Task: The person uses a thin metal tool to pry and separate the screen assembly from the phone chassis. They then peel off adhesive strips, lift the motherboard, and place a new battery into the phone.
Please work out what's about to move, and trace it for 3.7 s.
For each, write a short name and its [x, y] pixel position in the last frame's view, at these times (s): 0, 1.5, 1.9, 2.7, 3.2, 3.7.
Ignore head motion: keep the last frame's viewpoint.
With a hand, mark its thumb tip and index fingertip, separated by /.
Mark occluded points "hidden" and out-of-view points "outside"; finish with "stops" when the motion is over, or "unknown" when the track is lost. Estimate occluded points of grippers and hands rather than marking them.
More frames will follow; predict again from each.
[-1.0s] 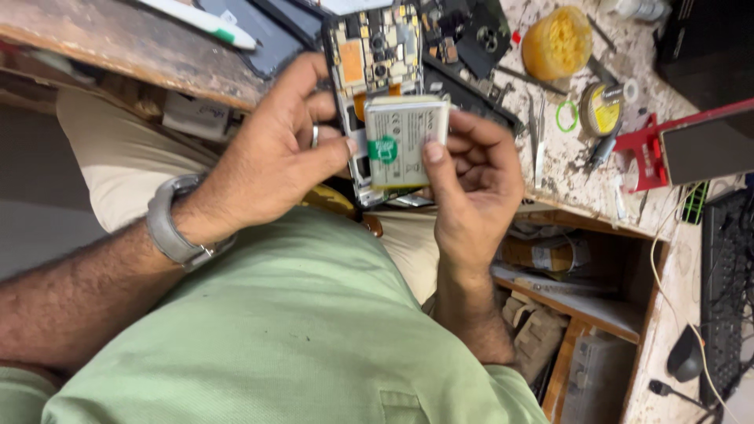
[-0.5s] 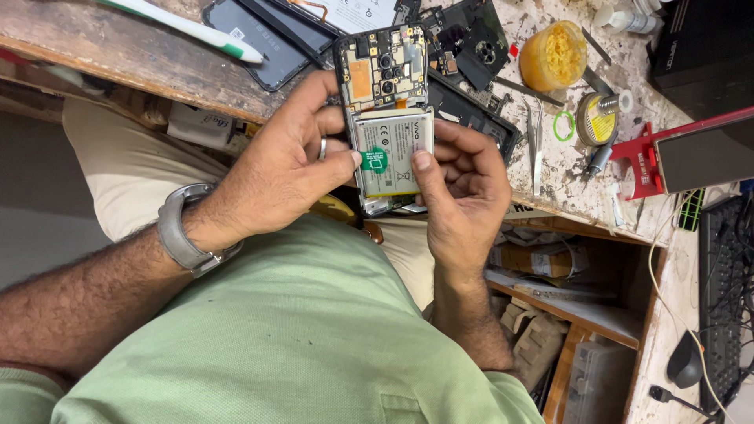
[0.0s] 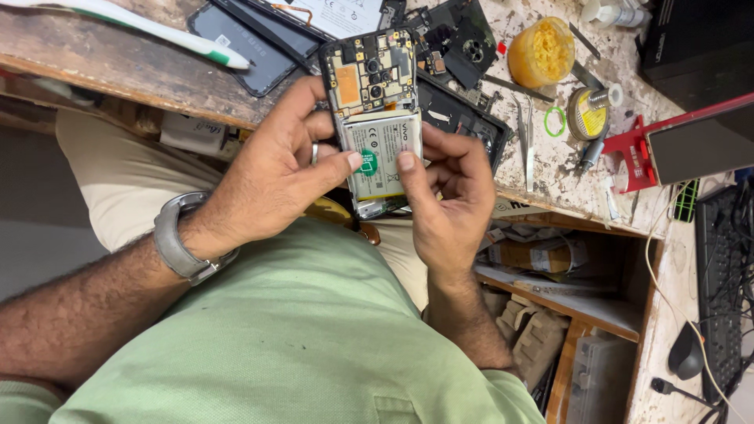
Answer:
opened phone chassis with exposed motherboard: [378, 120] [371, 121] [374, 132] [376, 147] [380, 152] [380, 154]
silver phone battery with green sticker: [384, 157] [375, 156] [370, 167] [369, 181] [370, 186] [370, 188]
left hand: [352, 156]/[361, 97] [351, 150]/[354, 96] [357, 157]/[360, 106] [356, 169]/[365, 118] [359, 175]/[364, 124] [359, 176]/[367, 125]
right hand: [404, 156]/[423, 133] [402, 151]/[410, 146] [422, 142]/[433, 126] [413, 143]/[421, 142] [414, 147]/[446, 118] [418, 152]/[450, 118]

